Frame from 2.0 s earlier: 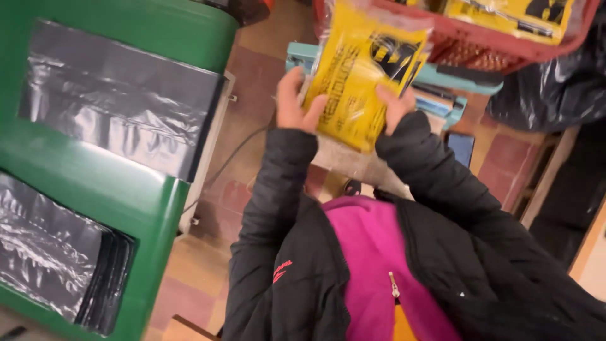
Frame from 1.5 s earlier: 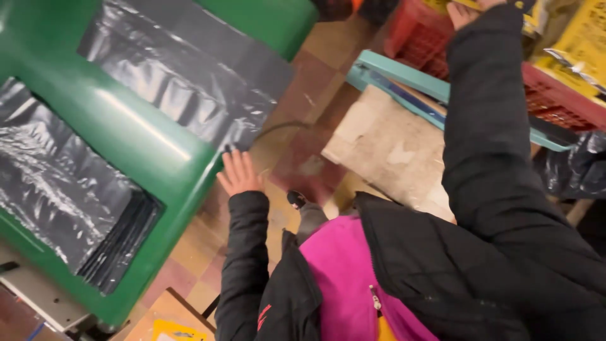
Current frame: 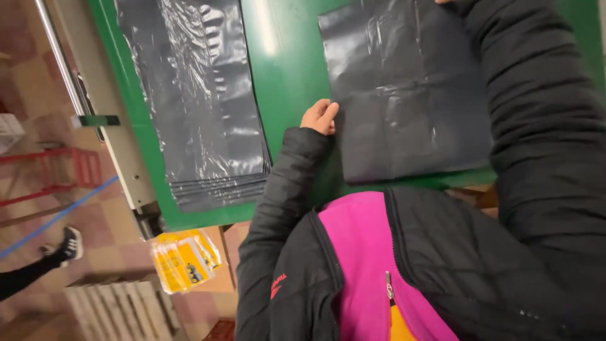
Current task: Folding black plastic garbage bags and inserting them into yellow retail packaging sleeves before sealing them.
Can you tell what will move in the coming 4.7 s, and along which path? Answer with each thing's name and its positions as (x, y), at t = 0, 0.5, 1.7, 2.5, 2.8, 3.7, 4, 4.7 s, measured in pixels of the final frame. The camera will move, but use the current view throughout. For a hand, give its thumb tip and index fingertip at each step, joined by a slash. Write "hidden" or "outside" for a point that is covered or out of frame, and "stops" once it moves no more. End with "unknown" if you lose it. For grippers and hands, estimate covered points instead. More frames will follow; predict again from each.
stack of black garbage bags: (412, 93) (407, 124) (405, 144) (394, 155) (374, 153) stops
stack of black garbage bags: (197, 99) (197, 99) (197, 99) (211, 133) (215, 143) (203, 129) (222, 134) (230, 91)
left hand: (338, 105)/(336, 111) (338, 105)/(331, 114) (365, 202)/(360, 193) unknown

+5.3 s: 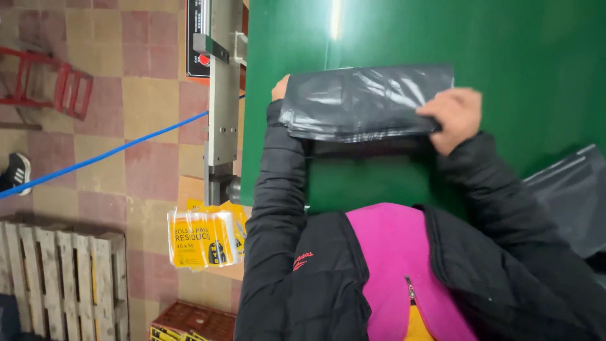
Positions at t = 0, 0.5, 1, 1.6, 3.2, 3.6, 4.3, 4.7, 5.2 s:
stack of black garbage bags: (365, 106) (382, 108) (370, 118) (410, 134) (378, 186) (446, 205) (400, 199) (432, 194) (397, 194)
yellow packaging sleeve: (201, 239) (201, 239) (201, 239) (201, 239) (198, 241) (342, 123) (325, 123) (330, 125) (330, 124)
left hand: (303, 76)/(296, 74) (362, 100)/(353, 68) (328, 166)/(325, 142) (376, 114)/(364, 119) (189, 256)/(190, 252) (372, 162)/(368, 153) (387, 163)/(377, 134) (360, 168)/(355, 155) (370, 154)/(360, 142)
right hand: (433, 119)/(423, 107) (345, 127)/(358, 92) (387, 146)/(404, 107) (428, 156)/(419, 149) (408, 162)/(396, 152) (474, 193)/(469, 178) (420, 194)/(416, 173) (454, 186)/(445, 165) (415, 186)/(413, 166)

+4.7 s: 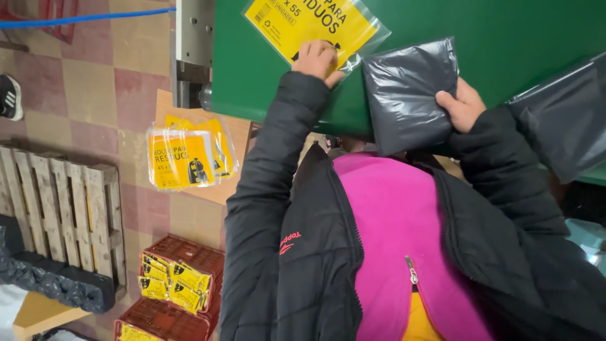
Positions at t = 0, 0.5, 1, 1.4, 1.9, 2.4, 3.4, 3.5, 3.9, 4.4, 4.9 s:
stack of black garbage bags: (410, 95) (375, 98) (362, 117) (353, 97) (366, 116) (350, 129) (329, 142) (325, 146) (286, 174) hidden hidden
yellow packaging sleeve: (314, 24) (314, 23) (336, 26) (325, 3) (355, 47) (325, 64) (307, 96) (302, 101) (268, 156) (243, 175) (277, 82)
left hand: (341, 72)/(337, 56) (353, 56)/(344, 41) (368, 68)/(370, 56) (303, 75)/(296, 71) (322, 115)/(324, 112) (313, 136)/(314, 130) (291, 152)/(287, 148) (287, 158)/(283, 155) (258, 194)/(256, 193) (214, 202)/(207, 199) (213, 154)/(209, 155)
right hand: (437, 93)/(431, 71) (396, 94)/(397, 74) (370, 89)/(378, 74) (379, 46)/(378, 51) (404, 94)/(406, 97) (381, 107)/(383, 99) (360, 118)/(364, 126) (355, 126)/(362, 134) (311, 146)/(328, 156) (258, 157)/(268, 165) (287, 89)/(296, 91)

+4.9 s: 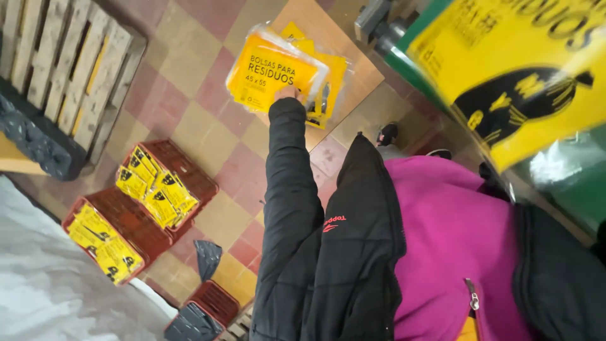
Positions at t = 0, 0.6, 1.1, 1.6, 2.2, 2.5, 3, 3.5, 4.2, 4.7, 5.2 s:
stack of black garbage bags: hidden outside outside outside outside outside (592, 232) outside hidden hidden hidden
yellow packaging sleeve: (516, 71) outside outside outside outside outside outside outside outside hidden hidden
yellow packaging sleeve: (275, 74) (323, 76) outside outside outside outside outside outside outside (603, 39) (603, 37)
left hand: (305, 93)/(298, 92) (344, 73)/(345, 67) outside outside outside outside outside outside outside outside outside
right hand: (560, 92)/(557, 98) outside outside outside outside outside outside outside outside (603, 119)/outside (584, 111)/(601, 117)

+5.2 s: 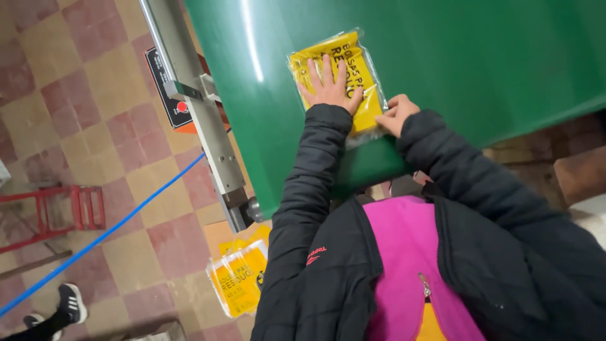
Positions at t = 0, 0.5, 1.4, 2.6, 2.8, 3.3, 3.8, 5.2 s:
yellow packaging sleeve: (337, 87) (348, 85) outside outside outside outside outside outside
left hand: (359, 91)/(341, 62) (356, 99)/(341, 76) outside outside outside outside outside outside
right hand: (380, 114)/(392, 103) (399, 106)/(400, 110) outside outside outside outside outside unknown

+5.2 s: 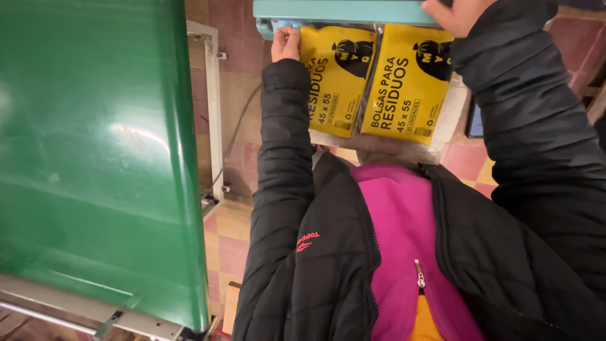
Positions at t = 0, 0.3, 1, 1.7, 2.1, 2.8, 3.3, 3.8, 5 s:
yellow packaging sleeve: (335, 81) (336, 85) (335, 93) (324, 97) (332, 86) (337, 85) (322, 80) stops
teal heat sealer arm: hidden hidden hidden (402, 20) (402, 20) (402, 20) (402, 20) (382, 29) (358, 22)
left hand: (295, 30)/(294, 33) (303, 35)/(298, 31) (300, 50)/(303, 37) (284, 58)/(283, 54) (292, 41)/(288, 41) (343, 68)/(322, 41) (403, 107)/(399, 61) (417, 109)/(419, 61) (335, 105)/(325, 96)

